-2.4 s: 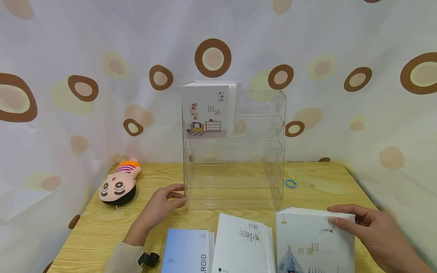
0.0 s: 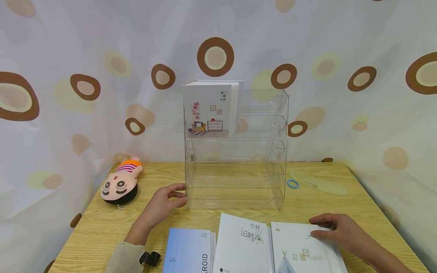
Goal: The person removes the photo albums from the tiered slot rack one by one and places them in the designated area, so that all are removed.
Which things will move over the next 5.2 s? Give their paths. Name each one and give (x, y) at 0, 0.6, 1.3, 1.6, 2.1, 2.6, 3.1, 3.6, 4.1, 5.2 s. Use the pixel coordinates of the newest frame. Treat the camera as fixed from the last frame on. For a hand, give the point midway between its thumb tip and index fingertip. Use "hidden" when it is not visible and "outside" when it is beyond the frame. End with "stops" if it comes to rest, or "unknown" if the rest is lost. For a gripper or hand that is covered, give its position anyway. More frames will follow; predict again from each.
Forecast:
right hand: (311, 222) (312, 223) (313, 222) (314, 220) (313, 217) (312, 205) (292, 178) (269, 152) (256, 126) (239, 89)

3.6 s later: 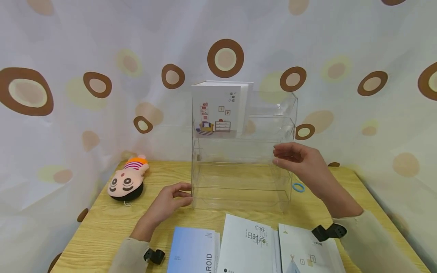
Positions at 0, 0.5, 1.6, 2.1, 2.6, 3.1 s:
right hand: (276, 155) (263, 127) (248, 90) (241, 88) stops

